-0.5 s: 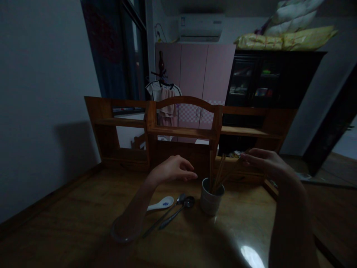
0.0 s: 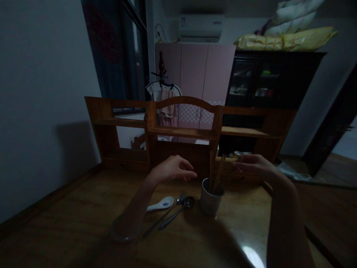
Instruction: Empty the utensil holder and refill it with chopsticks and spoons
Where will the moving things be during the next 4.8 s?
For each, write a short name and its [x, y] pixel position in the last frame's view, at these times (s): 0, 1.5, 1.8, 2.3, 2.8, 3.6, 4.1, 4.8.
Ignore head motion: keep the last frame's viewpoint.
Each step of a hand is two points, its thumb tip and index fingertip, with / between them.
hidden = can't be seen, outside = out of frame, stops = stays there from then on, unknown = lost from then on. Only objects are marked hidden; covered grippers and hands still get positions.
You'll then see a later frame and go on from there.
round-bowled metal spoon: [178, 212] [178, 212] [178, 212] [178, 212] [178, 212] [176, 214] [178, 210] [196, 155]
left hand: [198, 176]/[195, 174] [196, 171]/[193, 174] [196, 172]/[193, 174] [196, 171]/[193, 174] [195, 171]/[192, 173] [189, 209]/[189, 198] [194, 197]/[193, 194] [195, 144]/[195, 138]
right hand: [235, 164]/[239, 169] [232, 173]/[229, 173] [230, 173]/[228, 173] [231, 176]/[228, 175] [231, 176]/[226, 173] [275, 138]/[272, 141] [283, 141]/[280, 140] [282, 142]/[279, 140]

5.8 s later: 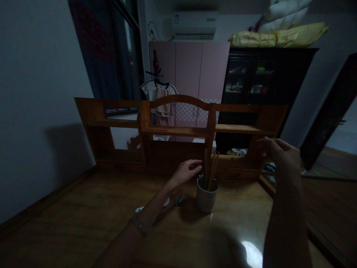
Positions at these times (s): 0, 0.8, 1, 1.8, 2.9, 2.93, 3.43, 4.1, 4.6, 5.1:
white ceramic spoon: [154, 205] [154, 205] [154, 205] [154, 205] [154, 205] [154, 205] [154, 205] [154, 205] [154, 205] [158, 192]
long slim metal spoon: [165, 213] [165, 213] [164, 213] [182, 172] [215, 163] [216, 163] [206, 174] [203, 182] [200, 181] [200, 184]
left hand: [202, 167]/[203, 162] [180, 194]/[180, 188] [182, 204]/[183, 197] [181, 154]/[179, 153] [183, 142]/[182, 153] [182, 141]/[181, 155] [173, 137]/[174, 145] [169, 148]/[179, 148] [169, 196]/[170, 190] unknown
right hand: [266, 139]/[260, 141] [264, 139]/[260, 142] [264, 139]/[260, 142] [220, 141]/[218, 146] [229, 140]/[227, 137] [229, 141]/[227, 139] [213, 160]/[211, 160] [202, 179]/[196, 180] [197, 187]/[193, 178] [213, 160]/[211, 159]

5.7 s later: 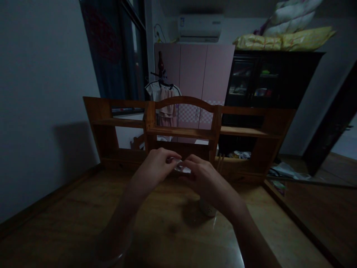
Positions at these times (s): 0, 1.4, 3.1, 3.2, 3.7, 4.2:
white ceramic spoon: [181, 168] [214, 186] [212, 194] stops
bunch of wooden chopsticks: [218, 163] [218, 163] [218, 163] [218, 163] [216, 171] [215, 173]
left hand: [175, 160]/[181, 158] [209, 184]/[212, 180] [207, 196]/[208, 168] [210, 196]/[214, 173] [216, 190]/[217, 180] [202, 193]/[208, 180]
right hand: [183, 176]/[179, 169] [217, 184]/[219, 179] [234, 183]/[223, 169] [228, 180]/[218, 163] [219, 178]/[212, 164] [229, 182]/[219, 169]

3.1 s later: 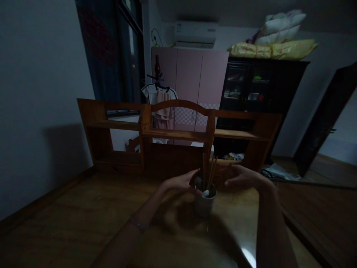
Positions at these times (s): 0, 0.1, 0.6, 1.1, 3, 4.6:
perforated metal utensil holder: [204, 202] [204, 202] [204, 202] [204, 202] [202, 202] [187, 214]
bunch of wooden chopsticks: [209, 173] [209, 173] [208, 173] [209, 175] [209, 174] [168, 197]
left hand: [200, 197]/[203, 170] [204, 197]/[208, 174] [210, 190]/[211, 181] [196, 194]/[202, 181] [116, 238]/[119, 229] [180, 194]/[179, 195]
right hand: [226, 184]/[217, 171] [220, 181]/[211, 165] [212, 179]/[206, 166] [221, 183]/[212, 171] [198, 208]/[207, 187] [184, 212]/[191, 200]

